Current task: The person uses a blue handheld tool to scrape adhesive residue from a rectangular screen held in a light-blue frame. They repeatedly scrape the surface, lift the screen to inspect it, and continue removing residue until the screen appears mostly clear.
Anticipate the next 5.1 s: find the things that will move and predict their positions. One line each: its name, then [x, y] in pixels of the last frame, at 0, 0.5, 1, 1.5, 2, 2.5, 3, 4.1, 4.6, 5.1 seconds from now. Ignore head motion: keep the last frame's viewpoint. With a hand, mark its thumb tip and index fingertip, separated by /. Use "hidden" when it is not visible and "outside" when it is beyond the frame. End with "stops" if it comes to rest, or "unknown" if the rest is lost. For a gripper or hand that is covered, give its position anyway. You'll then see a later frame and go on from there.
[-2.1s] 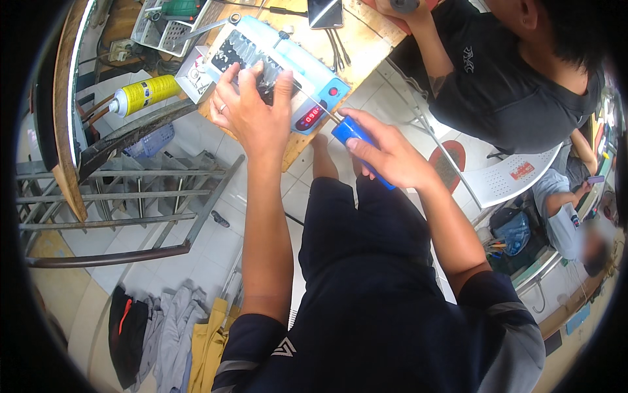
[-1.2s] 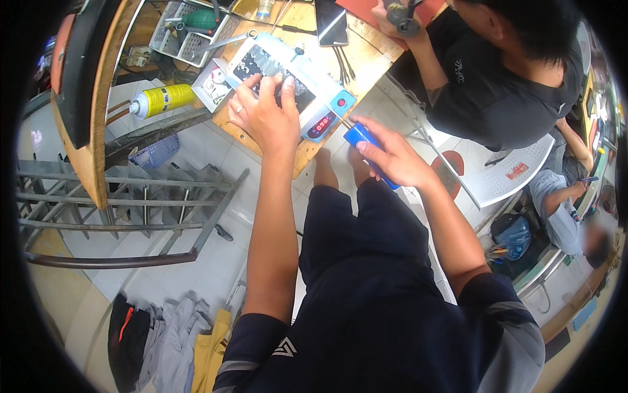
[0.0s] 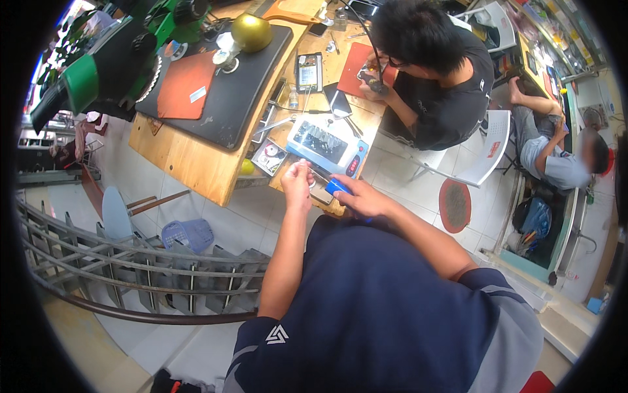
blue handheld glue remover tool: [341, 191] [354, 138] [354, 139] [356, 140] [356, 140] [355, 139] [354, 140] [360, 149] [336, 181] [303, 196]
left hand: [303, 159]/[308, 163] [332, 177]/[329, 154] [331, 186]/[325, 157] [325, 179]/[317, 151] [303, 159]/[290, 135] [295, 150]/[280, 129] [322, 165]/[327, 139] [301, 145]/[294, 136] [292, 150]/[297, 138] [295, 147]/[303, 136]
right hand: [336, 196]/[332, 181] [343, 150]/[359, 133] [338, 154]/[358, 135] [340, 154]/[359, 136] [340, 154]/[360, 137] [340, 153]/[360, 137] [340, 150]/[357, 136] [346, 157]/[359, 144] [331, 183]/[337, 169] [299, 190]/[303, 178]

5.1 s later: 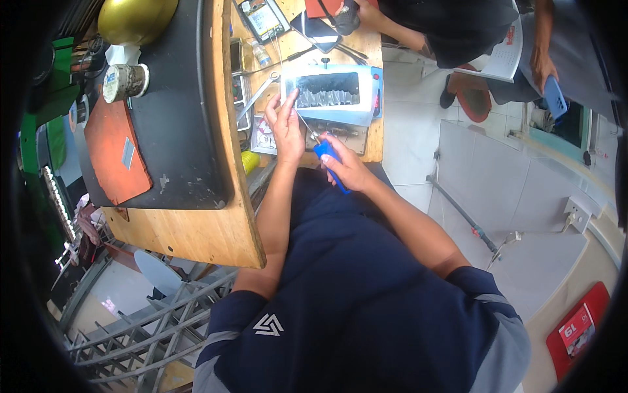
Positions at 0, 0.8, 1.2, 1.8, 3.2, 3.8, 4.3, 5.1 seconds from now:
blue handheld glue remover tool: [330, 160] [326, 162] [331, 159] [334, 157] [345, 149] [348, 148] [348, 148] [354, 146]
left hand: [293, 110]/[296, 92] [295, 109]/[297, 91] [297, 109]/[299, 93] [303, 107]/[303, 92] [303, 100]/[294, 96] [309, 99]/[295, 101] [309, 98]/[295, 102] [313, 105]/[295, 100]
right hand: [323, 157]/[320, 138] [320, 158]/[319, 139] [324, 154]/[323, 137] [329, 156]/[328, 136] [341, 151]/[336, 135] [342, 149]/[337, 133] [343, 150]/[338, 133] [348, 148]/[345, 131]

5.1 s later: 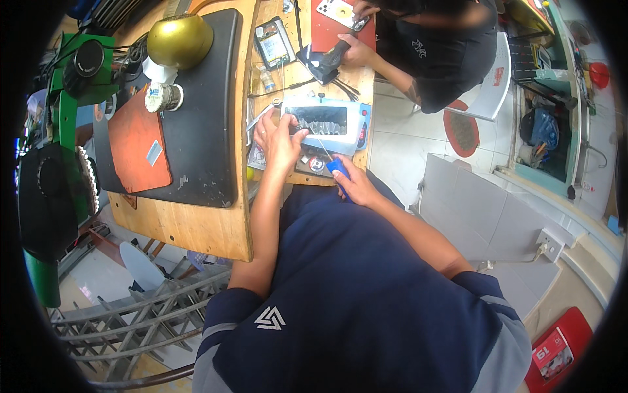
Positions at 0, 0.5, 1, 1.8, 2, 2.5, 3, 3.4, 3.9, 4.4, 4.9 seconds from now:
blue handheld glue remover tool: [339, 172] [339, 173] [341, 172] [344, 176] [346, 173] [349, 173] [348, 174] [349, 174] [351, 174] [333, 170] [323, 170]
left hand: [307, 131]/[292, 125] [308, 132]/[290, 123] [311, 130]/[291, 121] [312, 135]/[291, 125] [313, 131]/[292, 121] [311, 132]/[291, 121] [314, 131]/[290, 121] [318, 131]/[293, 121] [319, 127]/[292, 120] [293, 130]/[290, 119] [293, 127]/[291, 118]
right hand: [334, 173]/[333, 157] [335, 174]/[334, 158] [337, 174]/[337, 158] [341, 178]/[340, 162] [341, 175]/[341, 159] [344, 174]/[344, 159] [344, 175]/[344, 159] [346, 175]/[347, 159] [347, 174]/[348, 158] [327, 171]/[326, 156] [317, 171]/[316, 155]

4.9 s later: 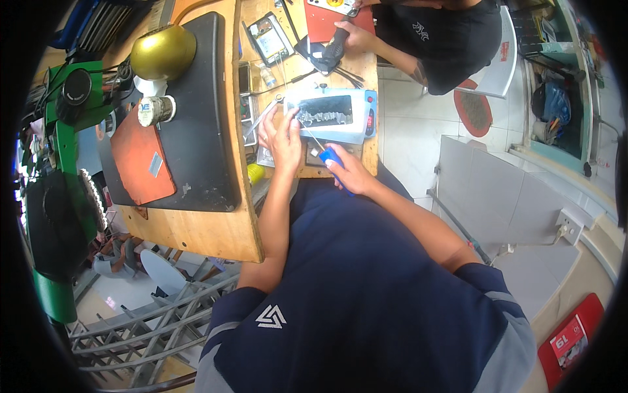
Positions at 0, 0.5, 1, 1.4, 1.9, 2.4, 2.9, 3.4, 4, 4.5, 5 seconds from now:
left hand: [299, 121]/[296, 112] [302, 111]/[298, 108] [305, 108]/[298, 105] [307, 118]/[299, 113] [306, 109]/[298, 112] [303, 114]/[296, 108] [301, 115]/[293, 109] [305, 116]/[293, 110] [305, 115]/[292, 110] [305, 115]/[292, 109] [311, 117]/[292, 109]

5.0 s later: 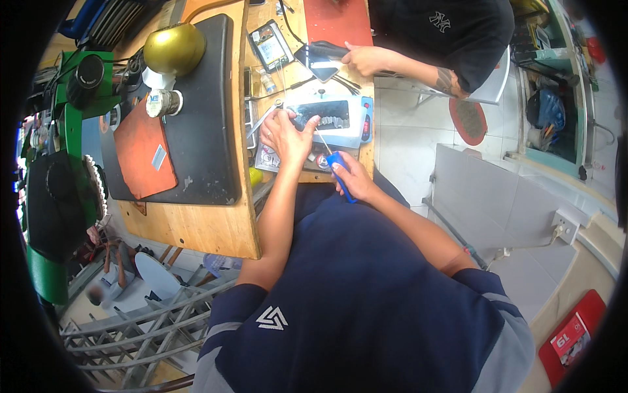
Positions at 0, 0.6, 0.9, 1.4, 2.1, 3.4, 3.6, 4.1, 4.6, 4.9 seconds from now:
blue handheld glue remover tool: [339, 169] [341, 168] [342, 169] [345, 169] [342, 170] [349, 169] stops
left hand: [309, 122]/[291, 115] [305, 123]/[290, 115] [313, 121]/[291, 114] [312, 124]/[291, 116] [308, 124]/[303, 119] [316, 122]/[300, 118] [321, 121]/[303, 116] [322, 123]/[302, 117] [325, 123]/[311, 116] [327, 119]/[310, 115]
right hand: [333, 165]/[331, 155] [335, 164]/[334, 153] [337, 165]/[336, 153] [340, 165]/[338, 152] [337, 166]/[337, 152] [344, 165]/[343, 153] [346, 166]/[345, 153] stops

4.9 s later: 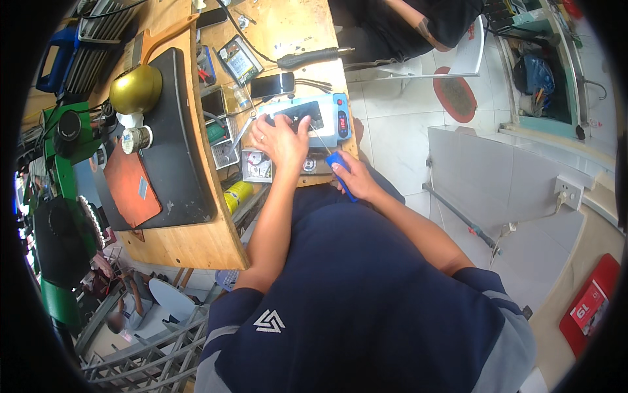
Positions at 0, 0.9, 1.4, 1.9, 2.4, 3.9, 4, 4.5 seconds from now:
blue handheld glue remover tool: [339, 168] [336, 164] [336, 171] [338, 172] [341, 171] [361, 146] [363, 145] [370, 137]
left hand: [304, 122]/[286, 121] [301, 122]/[290, 119] [306, 125]/[290, 120] [308, 123]/[291, 119] [312, 124]/[292, 121] [320, 127]/[293, 124] [319, 128]/[293, 125] [316, 134]/[294, 129]
right hand: [332, 166]/[333, 153] [330, 162]/[330, 149] [331, 168]/[331, 156] [333, 169]/[333, 156] [337, 168]/[337, 155] [356, 153]/[349, 140] [359, 150]/[351, 138] [365, 140]/[353, 133]

